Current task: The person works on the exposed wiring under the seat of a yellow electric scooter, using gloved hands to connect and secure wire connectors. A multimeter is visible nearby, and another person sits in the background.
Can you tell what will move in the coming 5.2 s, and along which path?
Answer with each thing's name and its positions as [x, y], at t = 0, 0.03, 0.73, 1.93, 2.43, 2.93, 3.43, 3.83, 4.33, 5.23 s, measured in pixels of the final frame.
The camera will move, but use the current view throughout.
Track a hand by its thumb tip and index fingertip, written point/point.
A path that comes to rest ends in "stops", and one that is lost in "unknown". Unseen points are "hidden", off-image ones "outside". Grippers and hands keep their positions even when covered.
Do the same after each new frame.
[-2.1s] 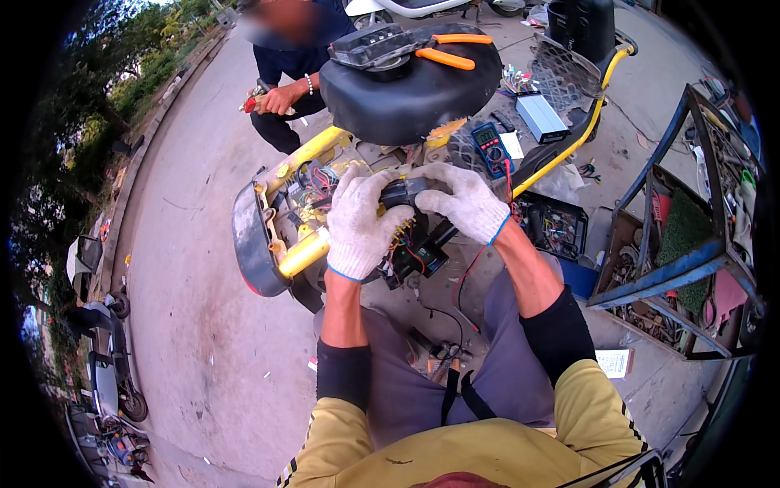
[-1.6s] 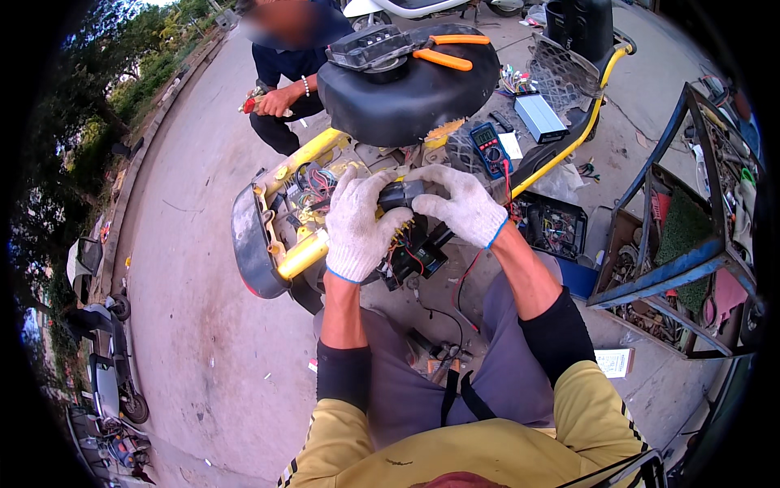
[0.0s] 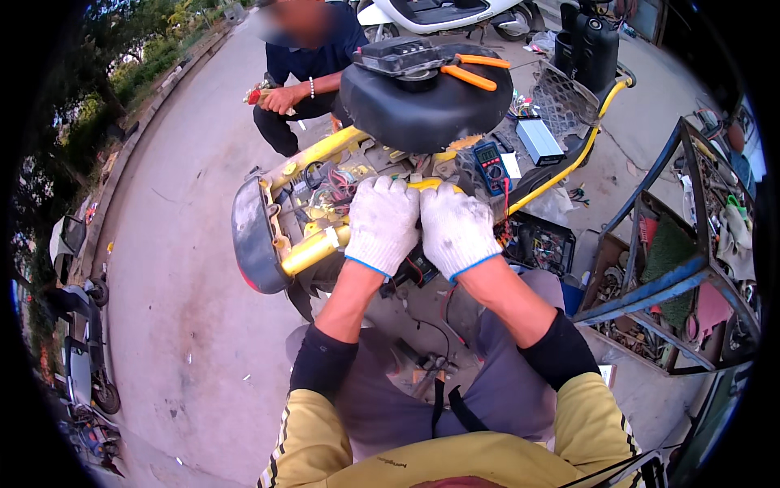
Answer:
left hand: [407, 217]/[405, 202] [407, 217]/[405, 202] [418, 192]/[413, 180] [401, 198]/[402, 183] [391, 214]/[392, 200] [394, 211]/[394, 200] [388, 209]/[383, 193] [411, 207]/[412, 198] [418, 216]/[416, 209] [415, 218]/[412, 209]
right hand: [433, 220]/[433, 209] [433, 218]/[434, 209] [429, 203]/[426, 193] [417, 214]/[421, 206] [404, 221]/[409, 211] [409, 222]/[411, 208] [399, 209]/[399, 198] [431, 213]/[436, 208] [443, 221]/[450, 213] [429, 250]/[435, 235]

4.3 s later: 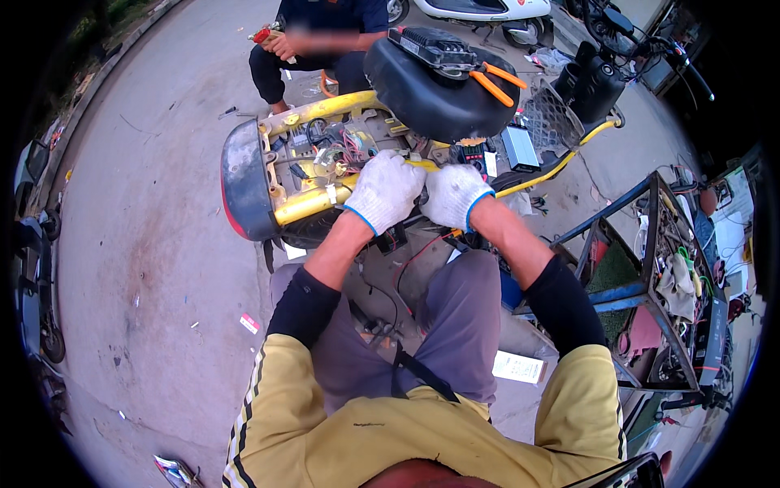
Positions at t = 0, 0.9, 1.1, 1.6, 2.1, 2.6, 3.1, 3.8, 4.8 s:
left hand: [406, 191]/[405, 184] [405, 192]/[404, 184] [406, 191]/[407, 184] [408, 221]/[404, 187] [415, 200]/[410, 184] [423, 208]/[402, 182] [407, 199]/[403, 183] [402, 203]/[398, 190] [399, 206]/[399, 191]
right hand: [428, 200]/[434, 194] [413, 223]/[418, 211] [406, 226]/[418, 223] [419, 229]/[421, 221] [418, 220]/[431, 213] [414, 211]/[431, 185] [416, 208]/[432, 191] [413, 213]/[437, 200] [419, 210]/[435, 196]

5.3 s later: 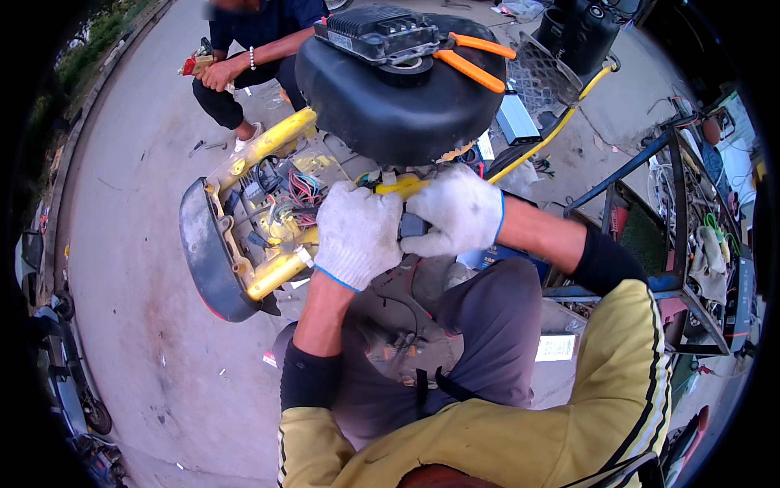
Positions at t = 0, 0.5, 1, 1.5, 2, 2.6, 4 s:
black wired connector block: [413, 224] [411, 219] [402, 214] [402, 209] [400, 210] [399, 210] [415, 211]
left hand: [390, 231]/[385, 219] [389, 228]/[383, 213] [381, 231]/[388, 192] [373, 225]/[378, 199] [360, 224]/[371, 196] [367, 227]/[376, 204] [365, 225]/[363, 218]
right hand: [411, 249]/[430, 219] [409, 244]/[424, 216] [407, 223]/[418, 226] [409, 217]/[401, 201] [392, 241]/[389, 187] [375, 233]/[384, 191] [412, 219]/[399, 201]

